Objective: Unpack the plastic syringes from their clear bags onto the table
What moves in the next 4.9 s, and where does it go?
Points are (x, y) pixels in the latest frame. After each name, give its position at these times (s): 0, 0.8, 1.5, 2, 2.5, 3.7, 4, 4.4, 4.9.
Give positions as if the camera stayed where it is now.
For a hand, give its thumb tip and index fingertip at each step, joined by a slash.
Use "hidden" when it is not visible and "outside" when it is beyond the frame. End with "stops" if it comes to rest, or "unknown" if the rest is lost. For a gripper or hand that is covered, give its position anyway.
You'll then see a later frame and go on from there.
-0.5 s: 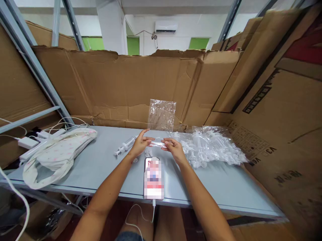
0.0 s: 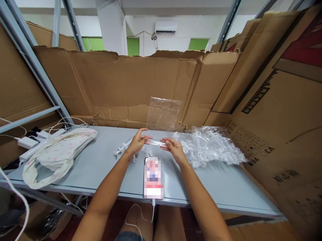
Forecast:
clear plastic bag: (163, 120) (159, 122) (158, 122) (144, 118) (112, 135) (113, 138) stops
clear syringe barrel: (128, 144) (128, 144) (128, 144) (128, 144) (128, 144) (158, 146) (164, 143) (169, 139) (168, 140)
white syringe plunger: (119, 151) (119, 151) (119, 151) (119, 151) (119, 151) (157, 131) (166, 127) (182, 135) (180, 136)
small white syringe cap: hidden hidden hidden hidden (137, 136) hidden hidden (158, 143) (158, 146)
left hand: (150, 137)/(148, 130) (156, 144)/(152, 133) (151, 139)/(148, 129) (135, 131)/(134, 125) (103, 143)/(103, 139) (147, 141)/(158, 139) (160, 139)/(171, 136) (160, 147)/(159, 144) (162, 151)/(156, 149)

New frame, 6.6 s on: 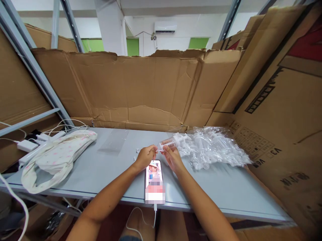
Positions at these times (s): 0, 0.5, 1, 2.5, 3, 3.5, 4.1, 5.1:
clear syringe barrel: (167, 143) (168, 143) (168, 143) (170, 142) (165, 145) (161, 148) (160, 147) (154, 153)
white syringe plunger: (180, 139) (181, 139) (181, 138) (183, 139) (176, 138) (173, 139) (157, 133) (147, 143)
right hand: (164, 146)/(164, 147) (165, 145)/(165, 145) (165, 145)/(165, 146) (164, 144)/(165, 143) (163, 145)/(161, 145) (160, 147)/(159, 147) (162, 147)/(156, 148) (152, 156)/(152, 156)

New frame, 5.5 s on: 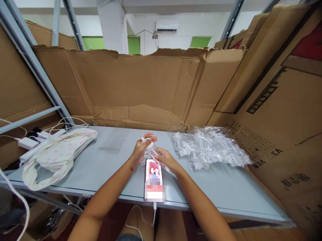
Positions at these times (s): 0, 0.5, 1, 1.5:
white syringe plunger: (146, 142) (138, 136) (127, 130) (136, 126)
left hand: (150, 139)/(152, 135) (128, 125)/(136, 126) (121, 118)/(130, 123) (138, 127)/(137, 129)

